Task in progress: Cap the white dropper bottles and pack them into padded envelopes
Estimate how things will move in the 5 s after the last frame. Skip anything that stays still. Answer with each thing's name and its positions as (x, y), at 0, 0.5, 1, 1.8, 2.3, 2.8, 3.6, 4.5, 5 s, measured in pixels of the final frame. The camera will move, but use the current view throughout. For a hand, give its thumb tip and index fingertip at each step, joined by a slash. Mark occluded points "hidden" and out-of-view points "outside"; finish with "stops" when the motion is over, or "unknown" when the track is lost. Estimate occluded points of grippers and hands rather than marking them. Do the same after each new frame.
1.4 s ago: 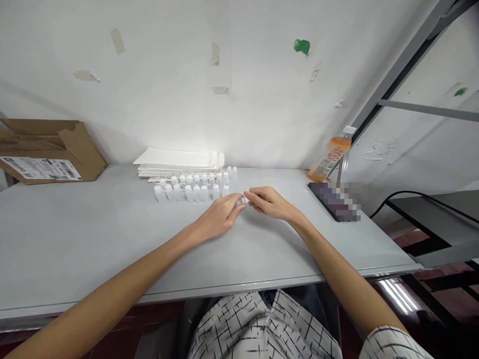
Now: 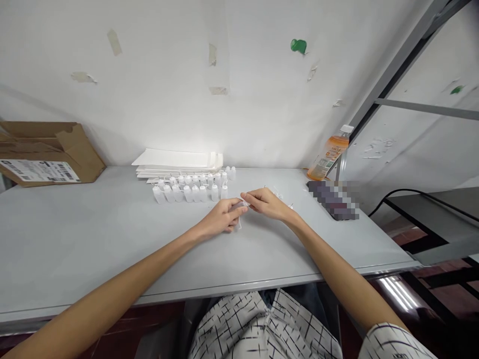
white dropper bottle: (237, 205) (238, 203) (238, 205) (227, 192) (234, 196) (236, 201) (234, 208) (235, 201) (243, 189)
white nozzle cap: (244, 202) (244, 201) (244, 202) (233, 186) (240, 193) (243, 198) (242, 206) (243, 199) (249, 183)
left hand: (252, 206)/(245, 210) (251, 205)/(245, 212) (247, 206)/(242, 212) (238, 187)/(235, 192) (243, 196)/(244, 199) (244, 200)/(247, 205) (243, 207)/(243, 215) (243, 202)/(243, 207) (221, 176)/(223, 188)
right hand: (241, 194)/(258, 207) (241, 196)/(255, 208) (239, 194)/(257, 207) (248, 195)/(248, 194) (253, 188)/(243, 187) (251, 197)/(239, 187) (254, 208)/(235, 198) (249, 199)/(246, 198) (253, 181)/(254, 184)

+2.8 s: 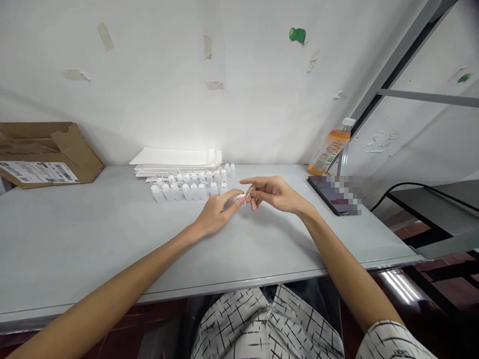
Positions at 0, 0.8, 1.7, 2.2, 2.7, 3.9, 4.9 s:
white dropper bottle: (235, 199) (234, 206) (235, 200) (242, 187) (229, 179) stops
white nozzle cap: (242, 196) (241, 204) (242, 198) (248, 181) (230, 172) stops
white dropper bottle: hidden hidden hidden hidden hidden (246, 169) (238, 202)
thin white tip-cover tether: hidden hidden hidden hidden hidden (271, 195) (281, 192)
left hand: (243, 198)/(246, 203) (242, 205)/(243, 213) (243, 200)/(243, 205) (219, 174)/(222, 187) (204, 163)/(204, 182) (227, 189)/(226, 201) (241, 207)/(244, 200)
right hand: (250, 194)/(238, 185) (254, 206)/(235, 196) (249, 197)/(245, 196) (252, 179)/(253, 182) (241, 172)/(235, 178) (251, 163)/(252, 164) (286, 193)/(286, 196)

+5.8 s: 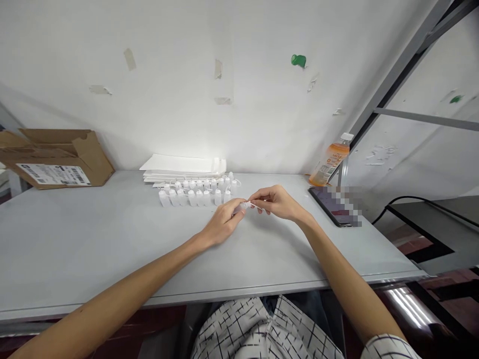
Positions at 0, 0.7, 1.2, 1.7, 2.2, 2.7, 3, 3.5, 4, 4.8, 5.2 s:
thin white tip-cover tether: (254, 205) (245, 201) (249, 207) (248, 204) (249, 204) (250, 206) (250, 207) (247, 205) (251, 197) (258, 201) (255, 197)
left hand: (244, 208)/(251, 204) (240, 207)/(246, 200) (239, 207)/(246, 196) (242, 205)/(243, 195) (243, 206)/(248, 200) (235, 207)/(252, 203) (235, 210)/(253, 205) (247, 204)/(248, 211) (243, 204)/(248, 201) stops
right hand: (253, 203)/(249, 207) (246, 199)/(241, 202) (246, 204)/(242, 202) (247, 203)/(243, 201) (248, 202)/(246, 202) (252, 203)/(250, 202) (251, 205)/(250, 203) (248, 205)/(245, 202) (247, 203)/(243, 196) (248, 201)/(250, 200) (250, 199)/(249, 197)

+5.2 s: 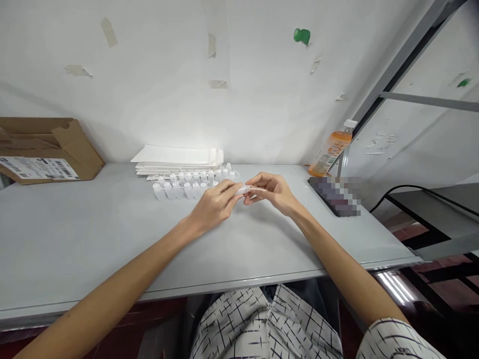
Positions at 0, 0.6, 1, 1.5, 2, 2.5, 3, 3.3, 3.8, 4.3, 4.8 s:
thin white tip-cover tether: (255, 188) (260, 194) (260, 196) (259, 197) (260, 195) (256, 201) (252, 192) (253, 195) (250, 198) stops

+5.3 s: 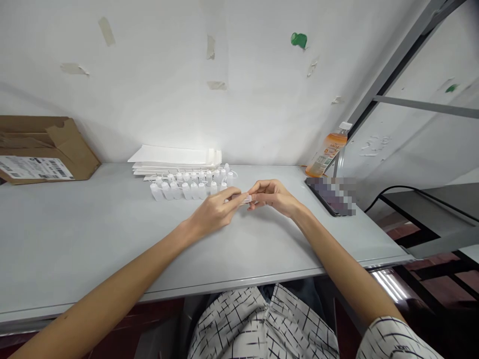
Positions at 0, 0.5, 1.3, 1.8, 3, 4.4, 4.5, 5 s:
thin white tip-cover tether: (251, 199) (259, 193) (256, 201) (254, 206) (251, 211) (246, 201) (247, 195) (249, 200)
white nozzle cap: hidden (289, 205) (252, 192) (251, 194) (249, 198) (240, 189) (240, 190) (243, 196)
left hand: (238, 202)/(252, 198) (245, 201)/(243, 200) (246, 197)/(250, 196) (246, 199)/(250, 194) (247, 199)/(252, 197) (241, 198)/(237, 191) (239, 200)/(236, 194) (241, 201)/(241, 200)
right hand: (250, 198)/(249, 197) (284, 195)/(290, 196) (253, 195)/(248, 193) (249, 187)/(260, 204) (247, 190)/(259, 204) (250, 205)/(250, 208) (251, 200)/(252, 204) (255, 193)/(252, 190)

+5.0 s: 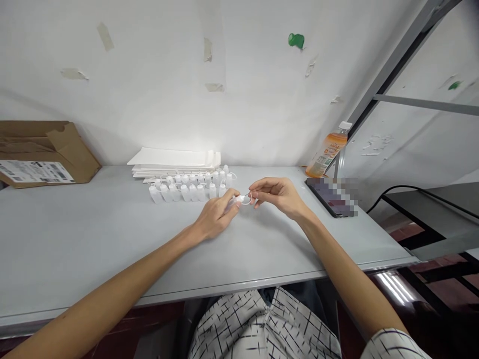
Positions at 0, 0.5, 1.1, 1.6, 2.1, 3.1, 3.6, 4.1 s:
white dropper bottle: (235, 201) (235, 202) (235, 205) (235, 210) (236, 212) (231, 192) stops
thin white tip-cover tether: (248, 202) (249, 202) (248, 205) (247, 212) (246, 215) (236, 185) hidden hidden
white nozzle cap: (242, 198) (242, 200) (242, 202) (242, 208) (243, 209) (233, 185) stops
left hand: (239, 203)/(240, 202) (240, 204)/(240, 204) (240, 205)/(242, 206) (240, 211)/(241, 212) (242, 212)/(240, 216) (215, 174)/(215, 196) (223, 182)/(209, 204) (236, 198)/(218, 214)
right hand: (253, 195)/(250, 192) (251, 196)/(249, 194) (252, 198)/(249, 195) (252, 206)/(246, 202) (249, 212)/(244, 204) (237, 183)/(235, 189) (235, 158)/(236, 161) (238, 155)/(237, 158)

